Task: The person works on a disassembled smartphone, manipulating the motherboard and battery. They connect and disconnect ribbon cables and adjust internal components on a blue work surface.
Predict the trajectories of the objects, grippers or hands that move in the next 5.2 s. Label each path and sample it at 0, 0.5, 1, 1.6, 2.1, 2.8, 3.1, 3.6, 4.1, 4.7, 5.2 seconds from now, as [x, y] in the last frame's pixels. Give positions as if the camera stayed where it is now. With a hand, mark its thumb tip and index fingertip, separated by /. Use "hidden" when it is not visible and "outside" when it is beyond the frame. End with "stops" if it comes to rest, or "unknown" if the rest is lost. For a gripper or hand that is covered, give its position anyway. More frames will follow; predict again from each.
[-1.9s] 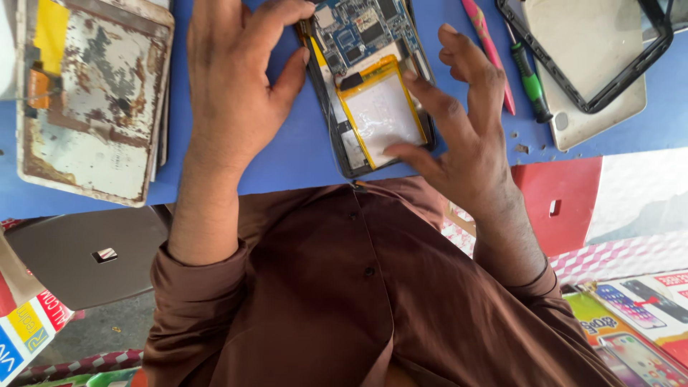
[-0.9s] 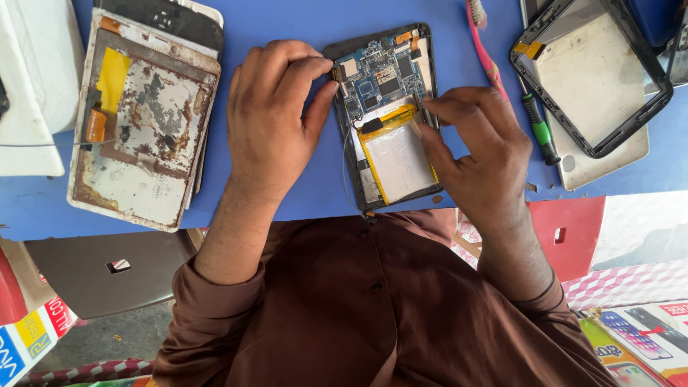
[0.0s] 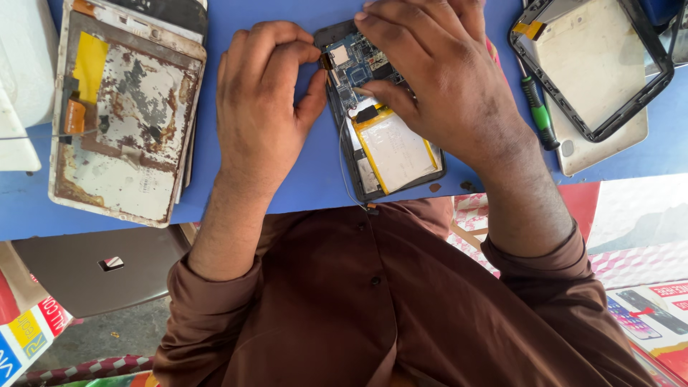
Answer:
blue motherboard: [371, 63] [368, 64] [371, 61] [369, 59] [365, 55] [364, 51] [363, 55] stops
right hand: [368, 92]/[370, 31] [383, 107]/[367, 50] [384, 95]/[372, 40] [384, 77]/[370, 43] [367, 66]/[342, 63] [362, 58]/[348, 58] [365, 63]/[354, 58] [358, 62]/[349, 39] [368, 90]/[350, 37] [372, 97]/[352, 32] [367, 97]/[352, 31]

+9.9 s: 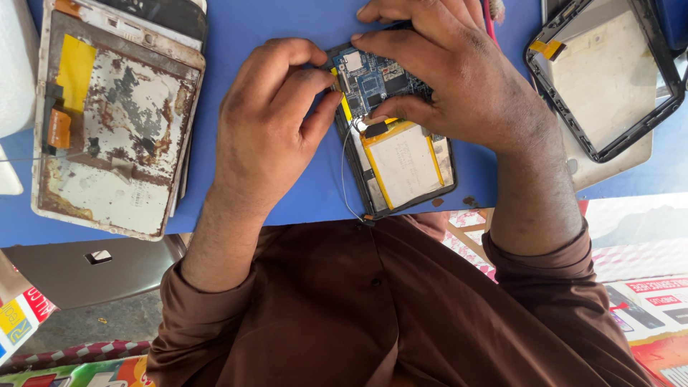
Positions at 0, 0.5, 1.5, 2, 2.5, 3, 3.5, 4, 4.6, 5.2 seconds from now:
right hand: [381, 122]/[366, 50] [377, 125]/[366, 57] [379, 121]/[362, 64] [387, 103]/[362, 91] [372, 93]/[358, 90] [395, 81]/[365, 64] [376, 96]/[361, 61] [372, 94]/[355, 68] [372, 91]/[366, 78] [364, 96]/[363, 83]

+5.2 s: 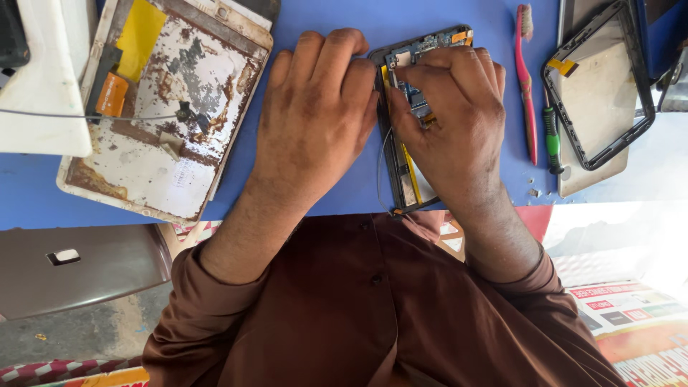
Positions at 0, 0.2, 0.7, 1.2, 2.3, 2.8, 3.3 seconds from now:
left hand: [364, 90]/[354, 86] [362, 87]/[355, 85] [374, 85]/[364, 73] [376, 88]/[367, 77] [375, 89]/[365, 84] stops
right hand: [400, 94]/[404, 81] [399, 92]/[401, 80] [409, 95]/[405, 82] [421, 87]/[415, 72] [441, 88]/[417, 80] [419, 94]/[404, 92] [403, 95]/[402, 93]

